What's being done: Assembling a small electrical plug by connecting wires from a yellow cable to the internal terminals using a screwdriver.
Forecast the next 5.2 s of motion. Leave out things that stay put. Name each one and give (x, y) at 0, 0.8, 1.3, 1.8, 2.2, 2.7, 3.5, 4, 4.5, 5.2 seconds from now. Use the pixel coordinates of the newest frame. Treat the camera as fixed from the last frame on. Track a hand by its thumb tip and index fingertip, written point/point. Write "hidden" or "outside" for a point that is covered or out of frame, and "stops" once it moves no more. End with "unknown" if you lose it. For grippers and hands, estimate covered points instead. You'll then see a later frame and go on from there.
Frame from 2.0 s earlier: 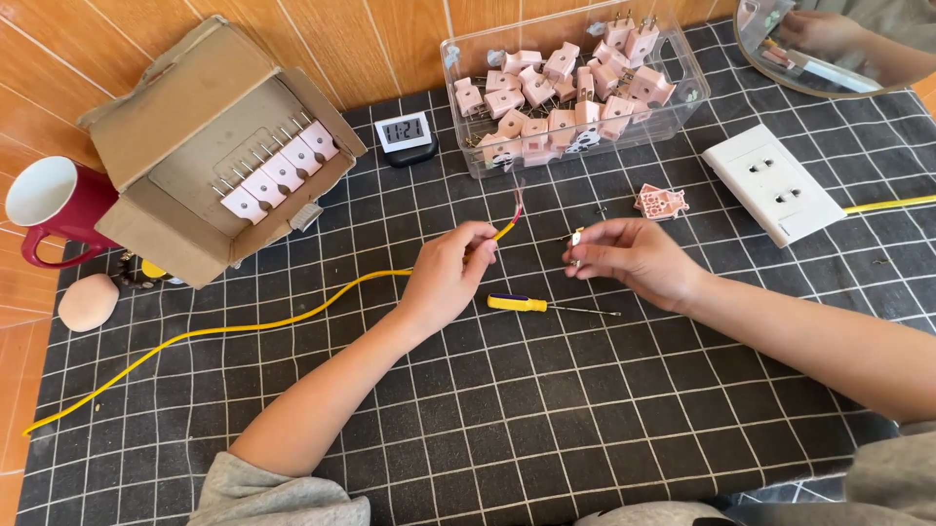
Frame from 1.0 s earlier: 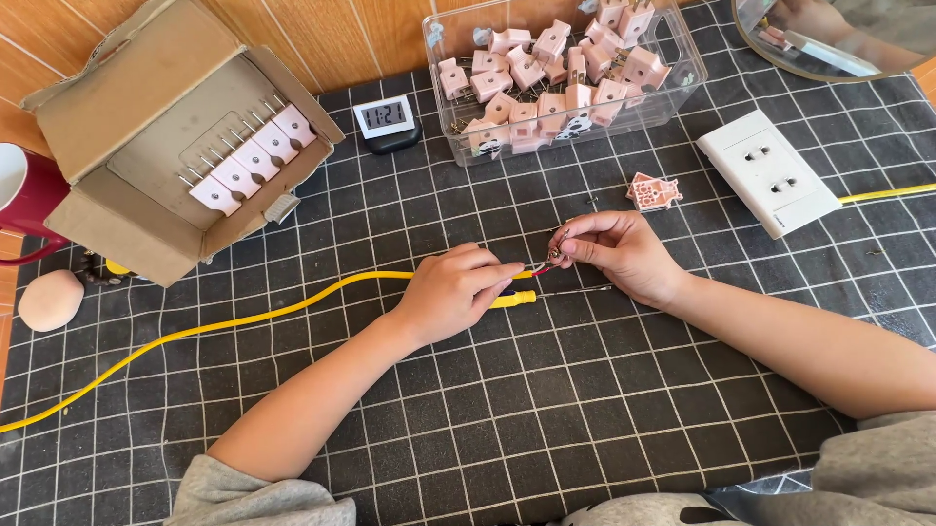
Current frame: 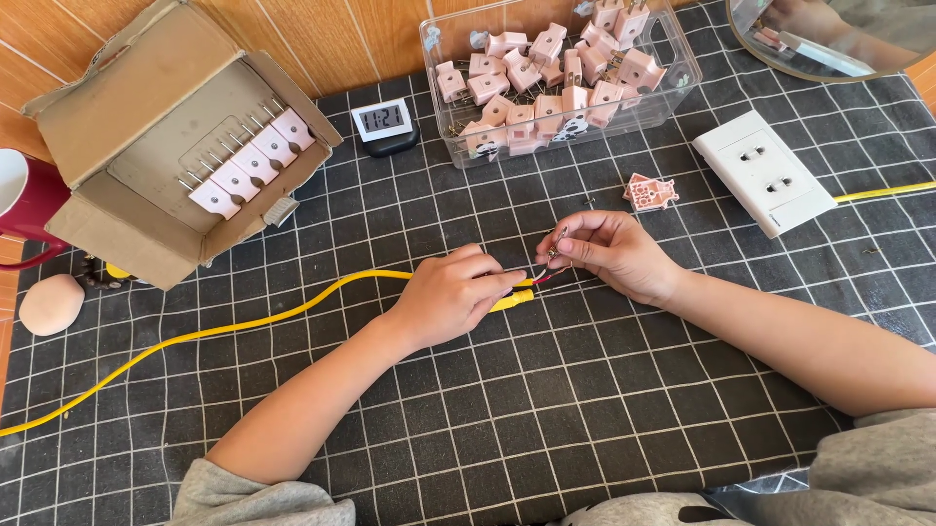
yellow cable: (271, 319) (275, 333) (271, 334) (275, 333) (277, 334) (279, 333) (277, 334) (273, 335) stops
yellow-handled screwdriver: (522, 297) (529, 296) (498, 249) (482, 248) (478, 251) (480, 252) (483, 253) (489, 248) (479, 250) (477, 259)
metal plug prong: (556, 247) (566, 226) stops
left hand: (504, 287)/(519, 283) (508, 312)/(519, 296) (494, 259)/(506, 235) (475, 248)/(479, 241) (474, 246)/(477, 244) (474, 246)/(477, 247) (479, 253)/(473, 244) (483, 260)/(494, 255) (476, 252)/(470, 236) (466, 256)/(475, 260)
right hand: (557, 246)/(551, 243) (569, 221)/(561, 216) (566, 227)/(561, 218) stops

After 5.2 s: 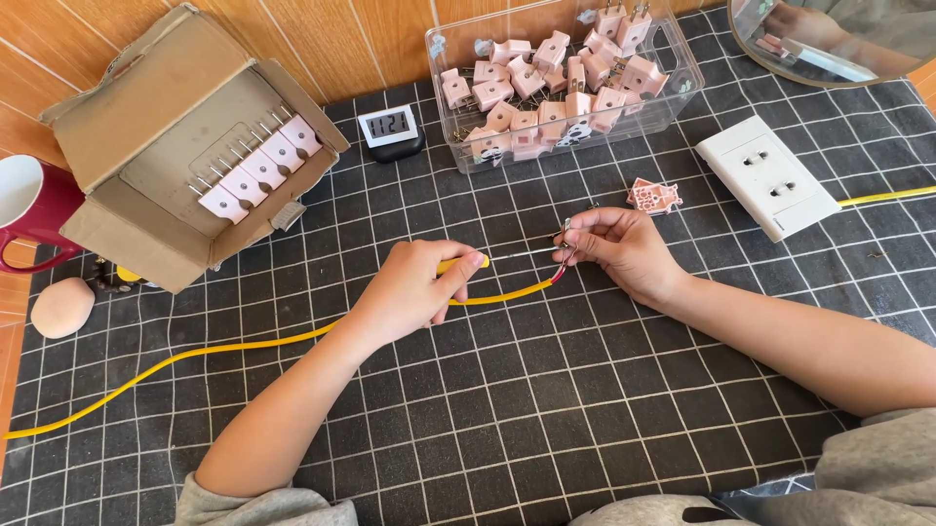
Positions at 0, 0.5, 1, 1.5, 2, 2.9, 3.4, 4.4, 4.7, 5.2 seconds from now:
yellow-handled screwdriver: (481, 262) (489, 258) (490, 267) (501, 290) (502, 286) (505, 297) (505, 299) (507, 301) (505, 295) (503, 288)
metal plug prong: (566, 235) (566, 235) (569, 226) (538, 205) (538, 199) (552, 212) (555, 214) (558, 216) (553, 212) (555, 220)
metal plug prong: hidden hidden hidden (567, 227) (573, 220) (583, 209) (582, 209) (573, 226) (576, 222) (573, 230)
left hand: (470, 259)/(479, 262) (489, 270)/(496, 249) (492, 280)/(498, 261) (514, 293)/(508, 286) (514, 289)/(509, 280) (513, 300)/(515, 288) (515, 302)/(515, 291) (513, 304)/(517, 292) (511, 300)/(513, 286) (509, 294)/(506, 281)
right hand: (568, 234)/(565, 228) (568, 230)/(567, 225) (572, 223)/(570, 219) (578, 222)/(570, 203) (573, 240)/(563, 224) (584, 214)/(577, 208) (583, 210)/(578, 206) (578, 226)/(572, 220) (581, 216)/(570, 215) (578, 227)/(566, 225)

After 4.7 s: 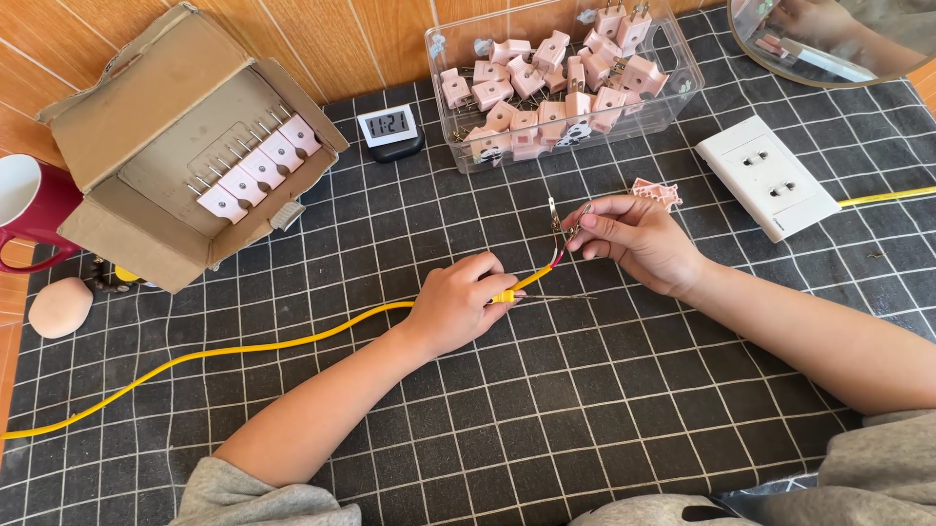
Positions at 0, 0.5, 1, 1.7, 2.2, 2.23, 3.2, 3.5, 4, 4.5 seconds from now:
yellow-handled screwdriver: (506, 297) (504, 290) (484, 246) (483, 259) (486, 259) (486, 259) (484, 258) (481, 256) (483, 257) (495, 255)
left hand: (512, 301)/(514, 287) (510, 296)/(507, 282) (487, 255)/(481, 237) (479, 249)/(483, 254) (482, 253)/(487, 255) (484, 255)/(490, 255) (473, 246)/(475, 255) (462, 229)/(467, 267) (463, 232)/(475, 256) (489, 266)/(501, 265)
right hand: (582, 218)/(572, 216) (579, 228)/(568, 226) (580, 230)/(569, 225) (575, 235)/(564, 231) (574, 236)/(563, 233) (575, 236)/(563, 233) (575, 237)/(565, 233) stops

